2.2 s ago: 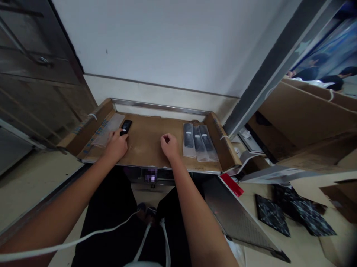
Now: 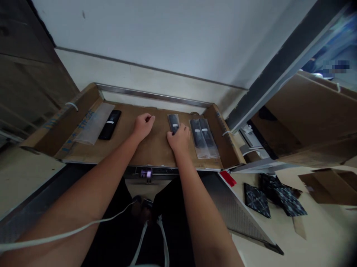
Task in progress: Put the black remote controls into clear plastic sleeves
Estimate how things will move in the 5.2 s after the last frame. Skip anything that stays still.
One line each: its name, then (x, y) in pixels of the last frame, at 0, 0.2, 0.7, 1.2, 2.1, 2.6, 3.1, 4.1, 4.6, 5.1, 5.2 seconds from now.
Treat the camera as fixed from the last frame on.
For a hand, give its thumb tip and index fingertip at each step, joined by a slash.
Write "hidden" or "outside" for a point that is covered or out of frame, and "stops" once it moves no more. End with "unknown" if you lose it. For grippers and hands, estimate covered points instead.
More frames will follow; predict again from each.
black remote control: (175, 127) (174, 126) (163, 125) (160, 126) (159, 124) (171, 122) (169, 125) (165, 125) (167, 124) stops
clear plastic sleeve: (175, 130) (175, 129) (165, 127) (161, 127) (163, 128) (169, 109) (161, 111) (139, 92) (120, 119) (109, 134) (109, 135)
left hand: (154, 116)/(152, 121) (155, 118)/(153, 122) (151, 110)/(152, 117) (147, 108)/(145, 120) (139, 106)/(140, 118) (168, 79)/(157, 97) (164, 89)/(151, 93) (132, 39)/(118, 56) unknown
right hand: (173, 132)/(178, 126) (171, 130)/(178, 128) (163, 134)/(170, 126) (161, 134)/(167, 131) (168, 130)/(167, 128) (168, 131)/(169, 125) (172, 131)/(173, 125) (167, 132)/(168, 127) stops

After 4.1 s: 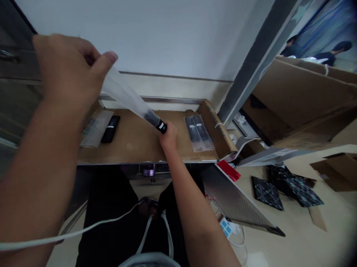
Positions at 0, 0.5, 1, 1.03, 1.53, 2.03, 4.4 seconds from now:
clear plastic sleeve: (126, 95) (116, 119) (110, 136) (109, 137) (110, 134) (111, 133) hidden

